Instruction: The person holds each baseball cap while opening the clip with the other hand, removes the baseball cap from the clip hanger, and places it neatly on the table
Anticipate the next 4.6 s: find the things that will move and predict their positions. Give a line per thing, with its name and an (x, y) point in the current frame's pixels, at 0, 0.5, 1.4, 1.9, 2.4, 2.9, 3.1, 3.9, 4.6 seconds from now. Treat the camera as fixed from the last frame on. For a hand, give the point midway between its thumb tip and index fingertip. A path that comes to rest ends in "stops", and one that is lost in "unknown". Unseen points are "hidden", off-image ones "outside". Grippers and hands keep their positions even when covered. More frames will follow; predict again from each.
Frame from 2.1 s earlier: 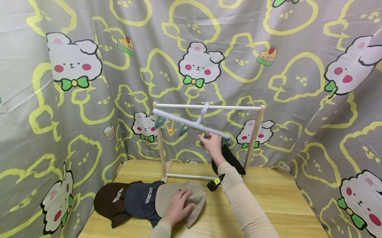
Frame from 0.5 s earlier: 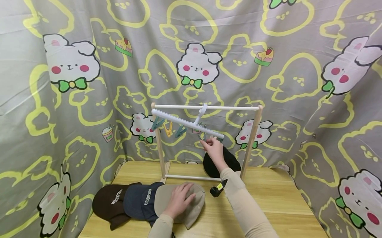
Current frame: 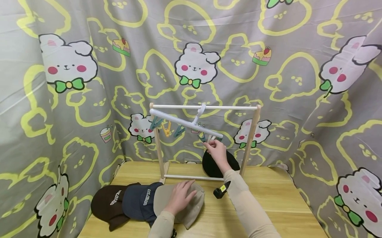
left hand: (195, 188) (199, 185) (204, 179) (206, 174) (208, 171) (206, 172) (206, 172) (208, 168) (208, 167)
right hand: (206, 144) (212, 145) (221, 143) (223, 140) (221, 140) (220, 141) (219, 141) (221, 143) (224, 141)

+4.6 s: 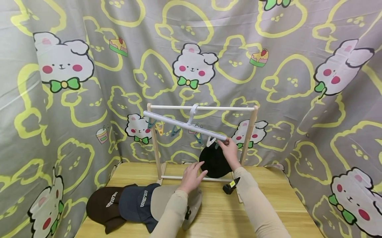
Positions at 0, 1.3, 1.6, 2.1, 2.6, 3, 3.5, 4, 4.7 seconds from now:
black baseball cap: (215, 162) (216, 170) (216, 171) (215, 169) (215, 166) (214, 165) (207, 165) (204, 166) (198, 167)
pale blue clip hanger: (189, 126) (184, 128) (182, 128) (181, 128) (180, 128) (180, 128) (180, 128) (182, 128) (184, 128)
left hand: (206, 168) (211, 165) (212, 164) (212, 164) (210, 164) (207, 164) (204, 162) (202, 160) (200, 158)

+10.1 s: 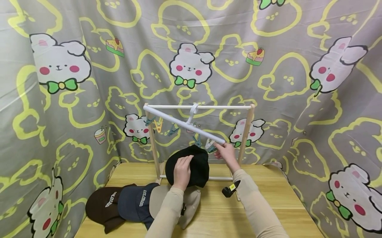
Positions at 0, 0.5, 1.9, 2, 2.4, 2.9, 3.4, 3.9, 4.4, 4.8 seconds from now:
black baseball cap: (188, 167) (188, 167) (187, 168) (186, 168) (186, 168) (187, 169) (188, 169) (190, 173) (192, 176) (193, 179)
pale blue clip hanger: (187, 126) (188, 126) (197, 125) stops
left hand: (191, 159) (191, 160) (190, 160) (190, 160) (190, 161) (190, 161) (191, 161) (194, 165) (196, 168) (198, 170)
right hand: (215, 147) (217, 146) (231, 142) (231, 142) (234, 140) stops

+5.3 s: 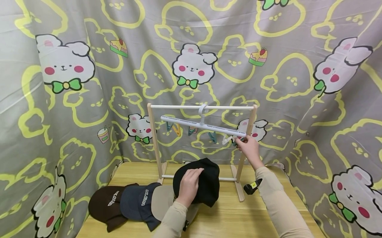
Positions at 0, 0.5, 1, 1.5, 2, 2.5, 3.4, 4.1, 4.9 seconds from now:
black baseball cap: (197, 182) (199, 185) (202, 188) (204, 192) (204, 196) (205, 199) (206, 201) (207, 202) (209, 205)
left hand: (201, 173) (204, 174) (207, 178) (208, 182) (209, 184) (211, 186) (213, 188) (214, 188) (217, 192)

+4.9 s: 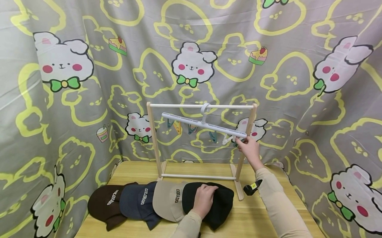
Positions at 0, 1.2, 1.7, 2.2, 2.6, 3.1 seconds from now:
left hand: (217, 191) (219, 198) (221, 201) (220, 200) (218, 199) (216, 196)

